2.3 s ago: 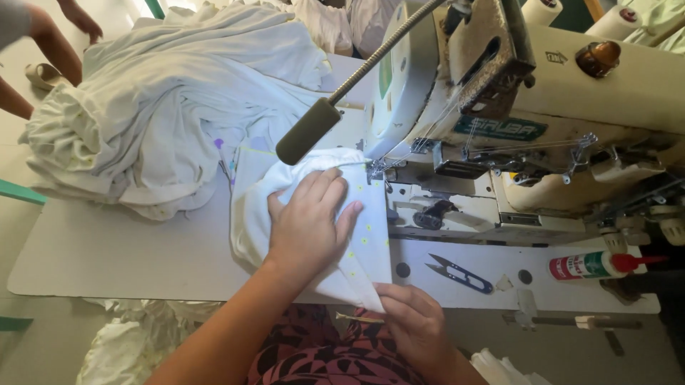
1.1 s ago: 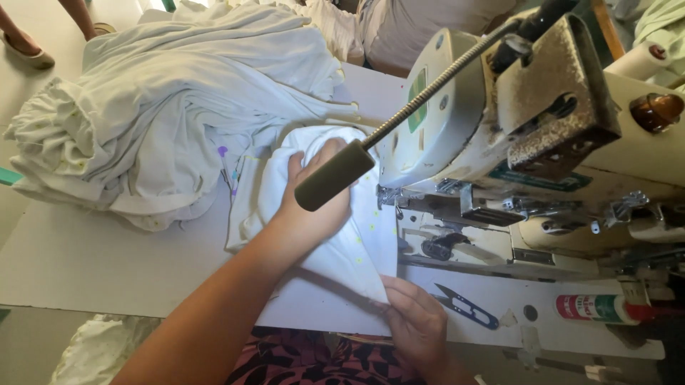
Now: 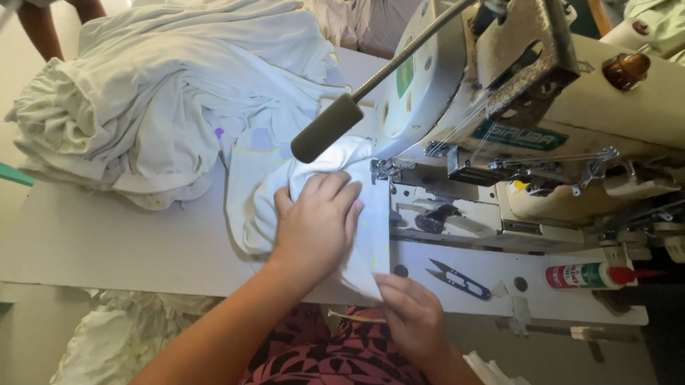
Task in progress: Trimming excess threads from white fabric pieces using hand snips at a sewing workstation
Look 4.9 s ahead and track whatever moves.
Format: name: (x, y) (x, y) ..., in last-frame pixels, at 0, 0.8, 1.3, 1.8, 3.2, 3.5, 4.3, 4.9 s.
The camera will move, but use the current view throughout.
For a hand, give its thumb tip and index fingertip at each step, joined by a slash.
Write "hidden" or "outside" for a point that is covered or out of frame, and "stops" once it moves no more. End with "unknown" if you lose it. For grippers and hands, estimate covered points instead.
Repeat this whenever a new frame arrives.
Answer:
white garment with yellow-dotted waistband: (332, 214) (331, 184) (327, 185) (322, 188) (307, 145) (313, 155) (316, 165) (325, 148)
left hand: (359, 208)/(361, 189) (352, 166)/(354, 141) (365, 166)/(364, 153) (365, 160)/(363, 156) (364, 128)/(364, 134) (376, 143)/(366, 147) (387, 120)/(381, 122) (349, 90)/(348, 98)
right hand: (378, 300)/(372, 290) (390, 259)/(383, 245) unknown

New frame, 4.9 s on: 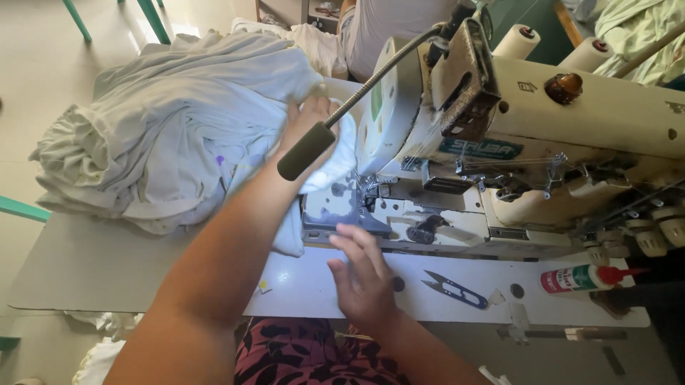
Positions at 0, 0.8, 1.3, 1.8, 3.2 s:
blue thread snips: (457, 291) (374, 228) (356, 221) (378, 247) (391, 287)
white garment with yellow-dotted waistband: (316, 166) (306, 173) (293, 176) (312, 209) (324, 234)
left hand: (335, 111)/(335, 119) (331, 202)/(321, 203) (314, 195)/(308, 199) (336, 255)/(346, 253) (372, 271)/(368, 256)
right hand: (337, 261)/(335, 242) (362, 234)/(383, 230) (353, 231)/(368, 231) (347, 258)/(348, 258) (392, 298)/(398, 282)

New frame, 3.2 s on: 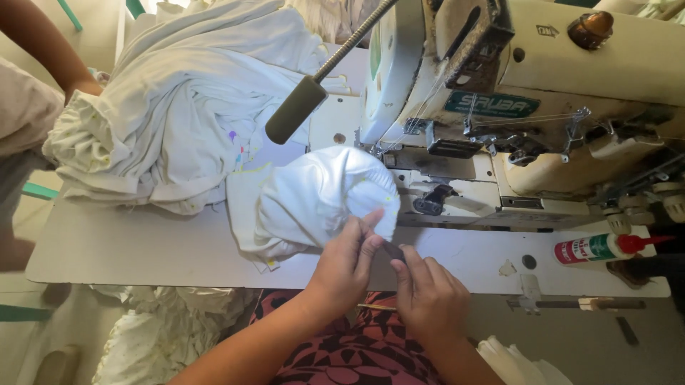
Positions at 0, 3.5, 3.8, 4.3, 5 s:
blue thread snips: (396, 252) (475, 253) stops
white garment with yellow-dotted waistband: hidden (276, 193) (291, 229) (300, 224) (281, 228)
left hand: (376, 237)/(373, 223) (263, 263)/(272, 257) (288, 282)/(287, 273) (304, 270)/(302, 260) (252, 180)/(262, 180)
right hand: (398, 265)/(404, 249) (420, 309)/(412, 300) (364, 286)/(370, 278) (358, 261)/(357, 254) (347, 274)/(333, 270)

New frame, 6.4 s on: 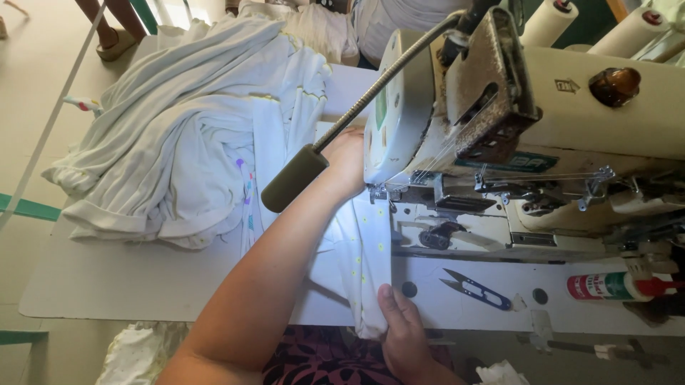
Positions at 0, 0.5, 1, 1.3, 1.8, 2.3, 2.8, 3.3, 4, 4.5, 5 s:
white garment with yellow-dotted waistband: (359, 248) (358, 245) (351, 231) (339, 228) (280, 230) (297, 240) (263, 234) (265, 259) (324, 259) (327, 248) (329, 224)
left hand: (369, 163)/(369, 166) (366, 131)/(367, 144) (368, 124)/(367, 138) (344, 181)/(335, 161) (217, 292)/(223, 278) (288, 306)/(284, 306) (182, 261)/(179, 271) (219, 337)/(230, 341) (278, 223)/(275, 222) (270, 208)/(278, 202) (280, 156)/(272, 154)
right hand: (386, 287)/(360, 281) (389, 281)/(364, 278) (384, 256)/(364, 248) (383, 248)/(373, 240) (343, 281)/(336, 269) (265, 295)/(262, 275) (222, 309)/(229, 302) (299, 279)/(300, 259) (386, 342)/(390, 341) (383, 341)/(391, 340) (377, 297)/(379, 296)

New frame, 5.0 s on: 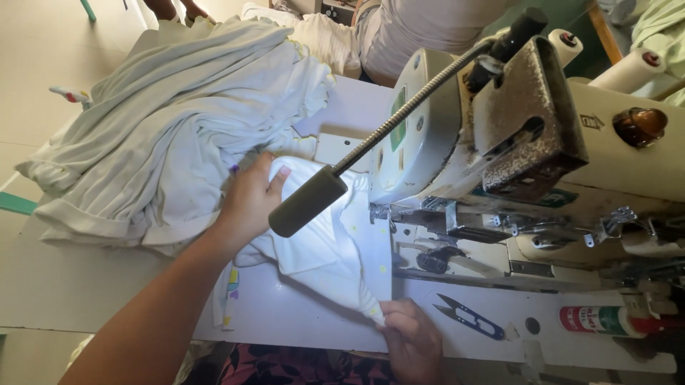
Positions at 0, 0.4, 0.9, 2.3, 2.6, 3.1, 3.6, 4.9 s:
white garment with yellow-dotted waistband: (332, 241) (331, 209) (329, 199) (324, 280) (323, 258) (324, 223) (322, 204) (307, 260)
left hand: (285, 166)/(275, 162) (289, 145)/(282, 150) (346, 183)/(352, 178) (264, 237)/(271, 237) (267, 201)/(275, 199) (269, 163)/(260, 158) (288, 161)/(280, 157) (366, 286)/(360, 281)
right hand: (379, 322)/(381, 322) (381, 286)/(380, 279) (385, 257)/(381, 244) outside (380, 351)/(379, 344) (378, 301)/(377, 292) (379, 260)/(373, 244) (364, 372)/(359, 369)

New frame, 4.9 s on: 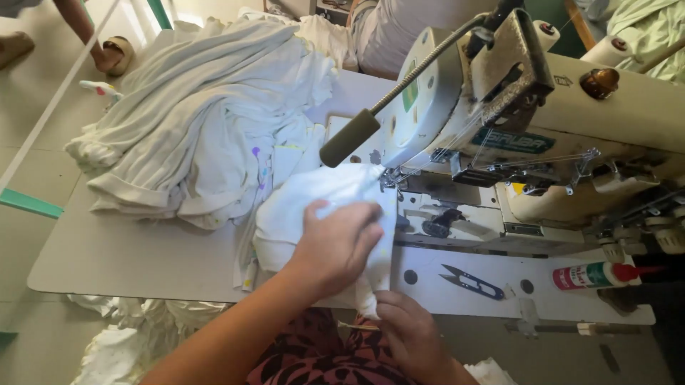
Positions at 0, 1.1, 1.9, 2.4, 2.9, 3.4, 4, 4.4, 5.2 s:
white garment with yellow-dotted waistband: (326, 219) (336, 204) (336, 213) (341, 199) (339, 186) (342, 187) (346, 187) (340, 192) (330, 191)
left hand: (381, 231)/(374, 234) (355, 181)/(370, 152) (361, 143)/(374, 145) (357, 123)/(361, 124) (356, 118)/(352, 119) (353, 117)/(352, 118) (338, 112)/(336, 108) (350, 121)/(353, 107) (314, 251)/(317, 260)
right hand: (379, 315)/(375, 314) (389, 275)/(387, 268) (382, 277)/(382, 268) (383, 245)/(379, 242) (383, 244)/(384, 237) (390, 252)/(406, 228) (391, 252)/(406, 230) (388, 242)/(389, 240) (469, 286)/(468, 272)

